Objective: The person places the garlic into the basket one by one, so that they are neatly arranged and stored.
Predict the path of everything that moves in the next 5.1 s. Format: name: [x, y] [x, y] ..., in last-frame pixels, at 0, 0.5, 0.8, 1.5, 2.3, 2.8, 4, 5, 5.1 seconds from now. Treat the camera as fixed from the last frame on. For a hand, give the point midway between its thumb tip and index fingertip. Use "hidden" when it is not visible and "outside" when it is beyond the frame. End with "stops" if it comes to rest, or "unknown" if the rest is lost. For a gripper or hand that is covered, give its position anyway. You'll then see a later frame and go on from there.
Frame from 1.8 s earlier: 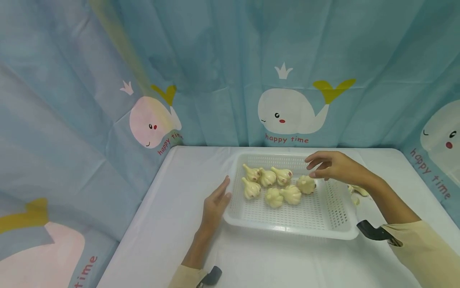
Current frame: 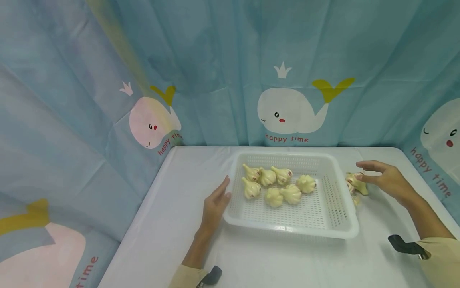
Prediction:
white garlic bulb: [357, 182] [357, 182] [359, 183] [361, 185] [368, 185] [373, 185] [365, 170] [346, 154] [343, 152]
right hand: [356, 171] [355, 178] [360, 178] [363, 179] [367, 185] [374, 186] [362, 171] [345, 154] [342, 152]

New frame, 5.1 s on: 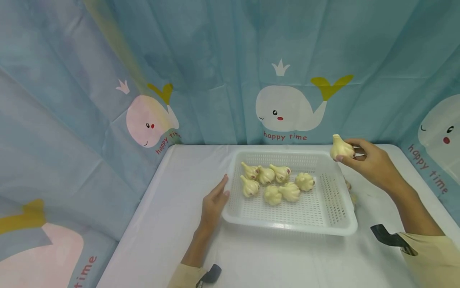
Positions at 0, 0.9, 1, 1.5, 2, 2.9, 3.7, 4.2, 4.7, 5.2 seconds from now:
white garlic bulb: [341, 150] [320, 140] [317, 140] [308, 148] [305, 168] [309, 187] [312, 193] stops
right hand: [340, 150] [317, 139] [314, 139] [302, 147] [300, 169] [307, 188] [311, 195] stops

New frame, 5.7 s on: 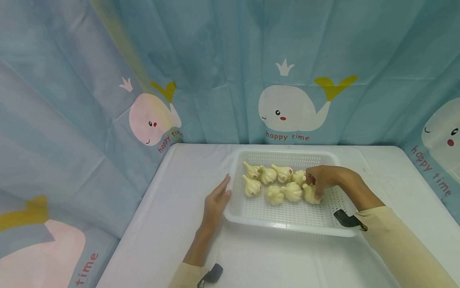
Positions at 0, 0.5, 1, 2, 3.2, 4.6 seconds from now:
right hand: [310, 194] [310, 189] [310, 174] [349, 164] [344, 179] [350, 179]

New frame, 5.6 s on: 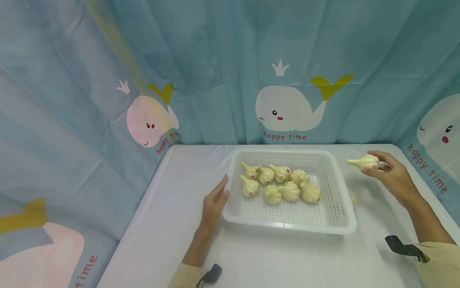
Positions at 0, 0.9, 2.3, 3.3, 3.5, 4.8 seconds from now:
white garlic bulb: [367, 163] [356, 158] [322, 147] [278, 170] [272, 173] [253, 191]
right hand: [365, 160] [354, 154] [317, 145] [271, 168] [266, 172] [248, 193]

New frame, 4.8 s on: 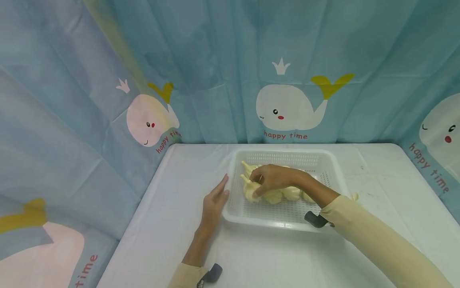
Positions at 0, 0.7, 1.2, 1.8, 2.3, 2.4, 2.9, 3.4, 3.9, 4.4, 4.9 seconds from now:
white garlic bulb: [254, 191] [251, 199] [252, 202] [253, 208] stops
right hand: [248, 193] [248, 200] [248, 202] [249, 205] [251, 204] [251, 203] [253, 186] [274, 169] [304, 166] [334, 167] [348, 178]

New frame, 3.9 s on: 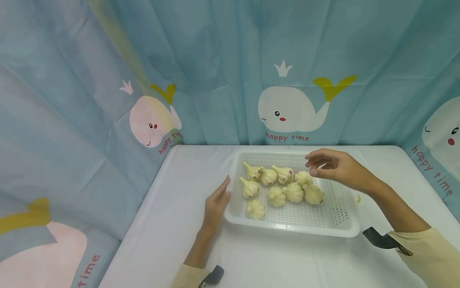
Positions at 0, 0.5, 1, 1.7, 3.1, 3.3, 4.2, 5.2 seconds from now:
white garlic bulb: [357, 199] [357, 199] [357, 199] [357, 201] [363, 204] [364, 199] [367, 179] [344, 160]
right hand: [306, 167] [337, 168] [350, 180] [343, 199] [356, 207] [358, 201] [363, 177] [340, 161]

